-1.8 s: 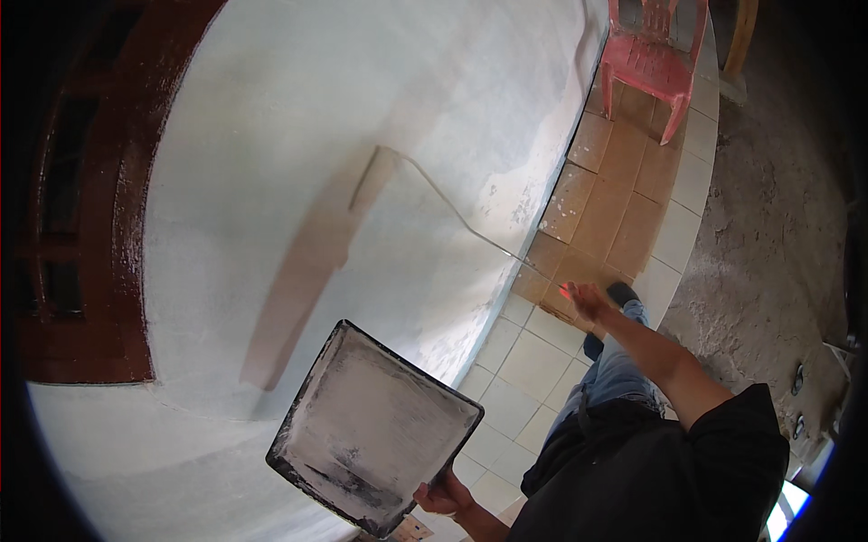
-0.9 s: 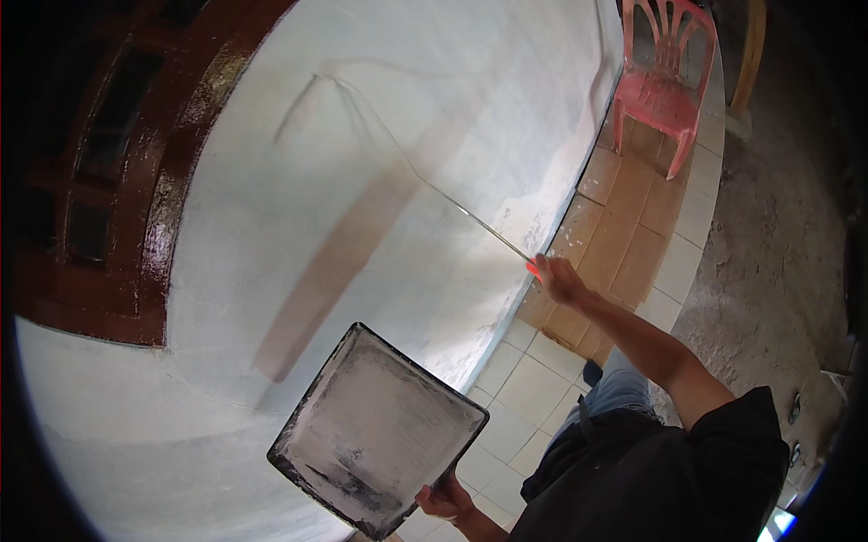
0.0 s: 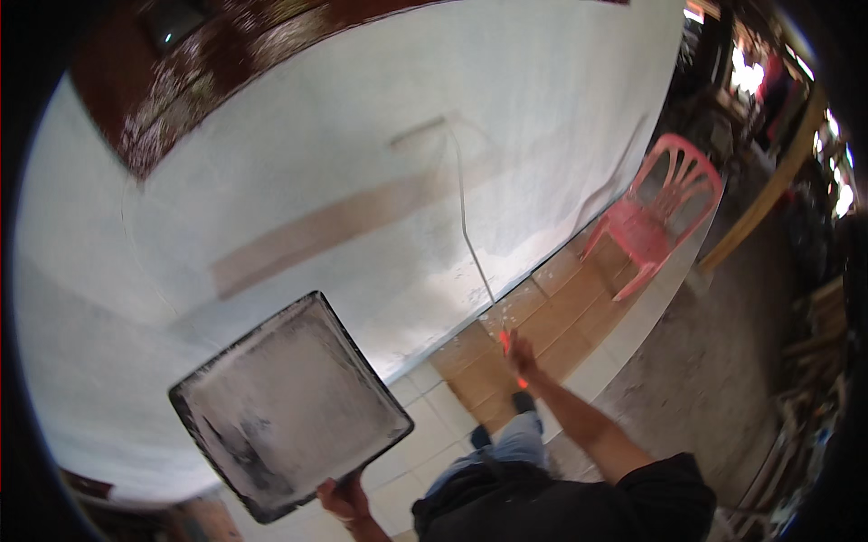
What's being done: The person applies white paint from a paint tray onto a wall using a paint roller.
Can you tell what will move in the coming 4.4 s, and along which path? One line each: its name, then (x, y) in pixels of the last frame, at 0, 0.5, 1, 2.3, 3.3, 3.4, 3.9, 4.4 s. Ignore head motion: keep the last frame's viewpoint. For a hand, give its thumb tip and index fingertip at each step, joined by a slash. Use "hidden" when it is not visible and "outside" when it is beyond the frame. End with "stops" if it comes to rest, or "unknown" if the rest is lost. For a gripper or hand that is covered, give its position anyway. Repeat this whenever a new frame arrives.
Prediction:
black paint tray: (289, 404) (288, 410) (293, 417) (347, 405) (311, 414) (314, 411) (321, 417) (328, 413)
long paint roller with orange handle: (467, 237) (477, 263) (477, 301) (409, 449) (415, 433) (419, 431) (423, 434) (429, 439)
left hand: (329, 485)/(312, 453) (328, 486)/(314, 456) (328, 490)/(324, 460) (357, 478)/(366, 448) (332, 495)/(319, 463) (334, 494)/(321, 463) (345, 495)/(331, 463) (352, 493)/(345, 460)
right hand: (508, 331)/(506, 350) (514, 348)/(514, 368) (534, 384)/(529, 407) (539, 474)/(557, 452) (539, 445)/(527, 458) (540, 443)/(528, 456) (554, 433)/(551, 446) (620, 333)/(605, 330)

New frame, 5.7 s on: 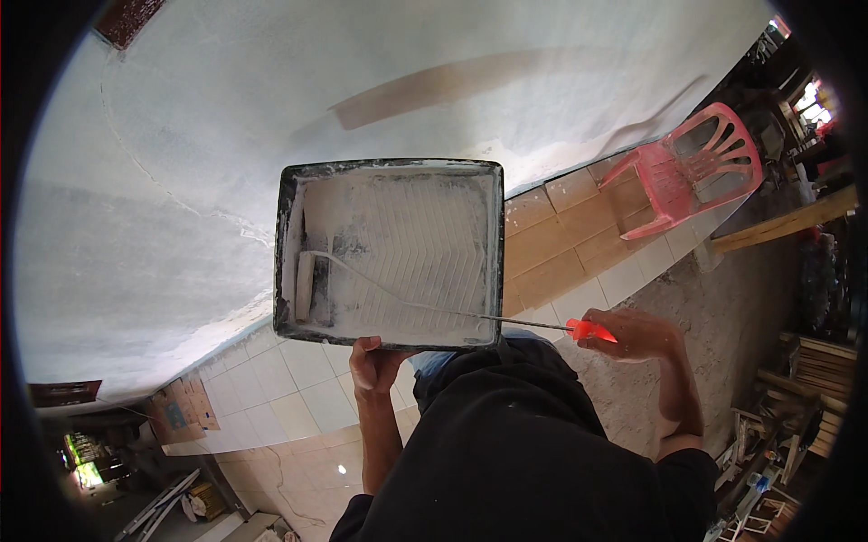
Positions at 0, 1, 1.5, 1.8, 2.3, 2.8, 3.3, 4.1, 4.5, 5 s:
black paint tray: (389, 253) (394, 250) (383, 246) (379, 240) (383, 233) (381, 232) (387, 234) (382, 232) (374, 228) (374, 232)
long paint roller with orange handle: (448, 310) (444, 305) (449, 276) (459, 268) (464, 255) (476, 247) (490, 250) (518, 248) (503, 244) (507, 244)
left hand: (375, 340)/(384, 305) (374, 336)/(388, 305) (387, 336)/(394, 308) (390, 334)/(395, 305) (395, 334)/(394, 308) (391, 336)/(390, 303) (389, 337)/(391, 306) (383, 331)/(386, 297) stops
right hand: (584, 348)/(589, 335) (570, 344)/(589, 333) (594, 322)/(610, 315) (602, 316)/(612, 308) (607, 312)/(618, 300) (617, 303)/(628, 291) (631, 305)/(639, 291) (657, 297)/(661, 284) (639, 288)/(644, 274) (640, 286)/(643, 275)

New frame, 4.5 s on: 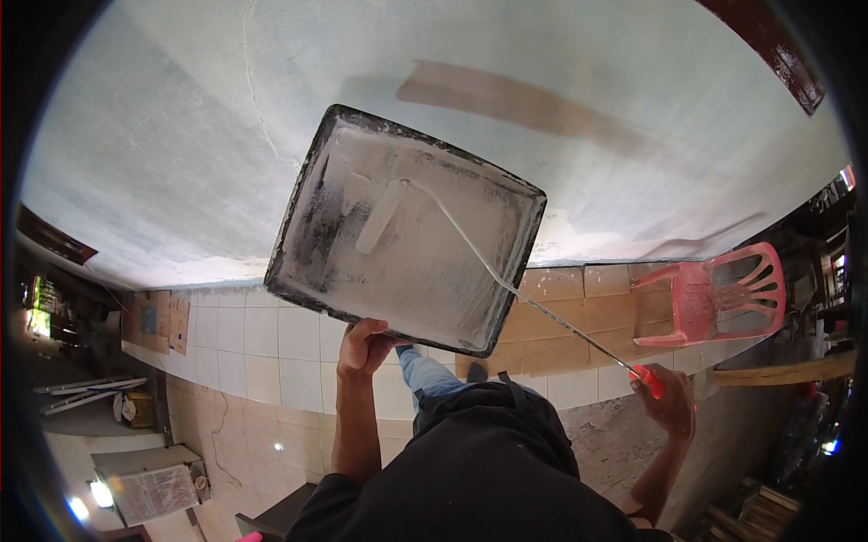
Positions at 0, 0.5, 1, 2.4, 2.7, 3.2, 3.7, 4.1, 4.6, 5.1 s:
black paint tray: (404, 230) (404, 234) (406, 228) (407, 237) (410, 235) (415, 235) (411, 236) (395, 235) (386, 238) (385, 238)
long paint roller with orange handle: (518, 294) (522, 296) (524, 297) (504, 295) (505, 298) (494, 324) (517, 250) (538, 150) (568, 107) (557, 105)
left hand: (380, 324)/(395, 300) (378, 327)/(393, 300) (381, 323)/(399, 298) (381, 322)/(396, 291) (382, 322)/(394, 290) (378, 320)/(384, 283) (376, 319)/(385, 287) (369, 315)/(377, 284) (367, 315)/(373, 288) (365, 314)/(369, 286)
right hand: (632, 383)/(643, 372) (634, 382)/(641, 373) (629, 389)/(635, 383) (604, 395)/(611, 396) (599, 405)/(611, 409) (580, 429)/(580, 434) (598, 396)/(585, 394) (585, 329)/(579, 322) (581, 274)/(576, 267) (576, 267)/(572, 260)

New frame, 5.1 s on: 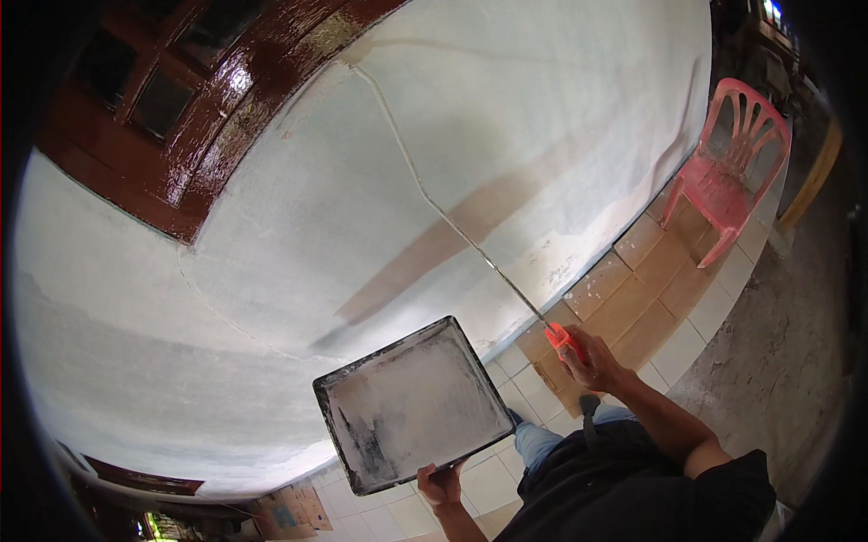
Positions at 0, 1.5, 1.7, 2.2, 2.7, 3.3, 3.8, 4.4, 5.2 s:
long paint roller with orange handle: (448, 218) (453, 237) (442, 231) (443, 236) (445, 244) (425, 231) (429, 225) (437, 226) (473, 248)
right hand: (559, 349)/(557, 338) (545, 356)/(546, 354) (536, 355)/(535, 349) (533, 365)/(532, 358) (528, 370)/(527, 364) (512, 356)/(510, 349) (518, 348)/(516, 343) (525, 341)/(525, 338) (550, 357)/(550, 354)

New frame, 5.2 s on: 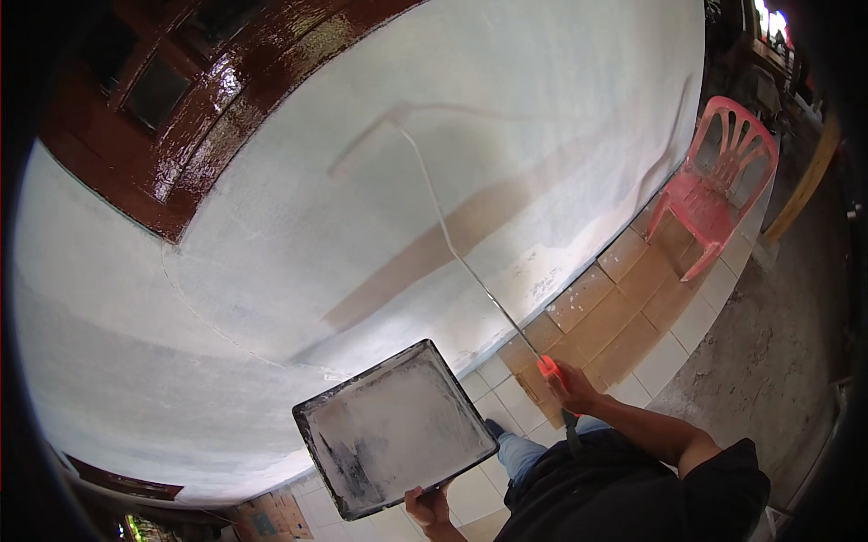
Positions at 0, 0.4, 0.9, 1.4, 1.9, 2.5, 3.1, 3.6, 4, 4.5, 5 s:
long paint roller with orange handle: (464, 263) (445, 242) (456, 238) (439, 214) (448, 225) (462, 228) (471, 238) (452, 206) (473, 228) (458, 210) (460, 207)
right hand: (545, 377)/(544, 374) (539, 371)/(537, 370) (546, 357)/(545, 354) (535, 341)/(535, 339) (543, 342)/(543, 343) (555, 346)/(553, 345) (555, 348)/(551, 342) (550, 327)/(550, 330) (555, 341)/(550, 335) (547, 326)/(544, 327) (548, 327)/(545, 329)

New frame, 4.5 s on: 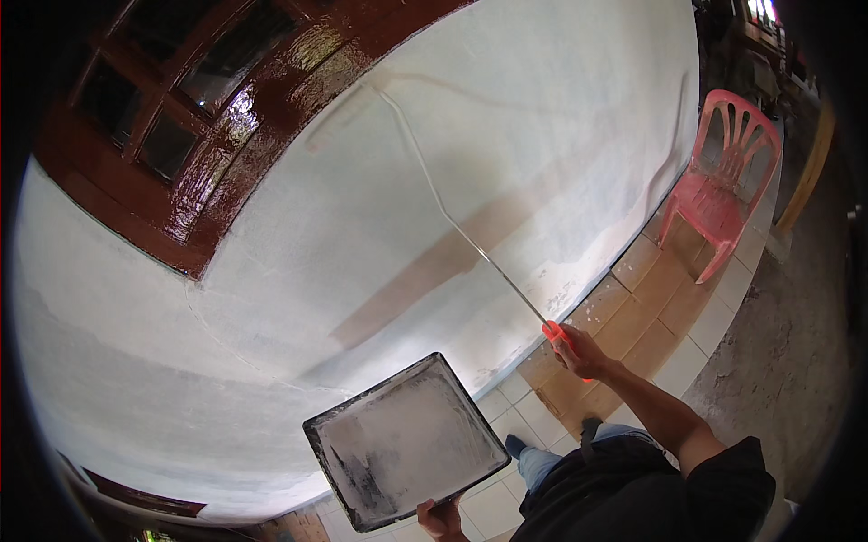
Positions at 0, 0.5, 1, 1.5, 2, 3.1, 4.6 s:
long paint roller with orange handle: (461, 232) (463, 229) (480, 234) (475, 237) (505, 279) (514, 313) (449, 295)
right hand: (554, 341)/(551, 342) (555, 342)/(553, 343) (565, 339)/(561, 344) (567, 344)/(562, 345) (592, 369)/(590, 362) (583, 387)/(580, 379) (522, 367)/(521, 362)

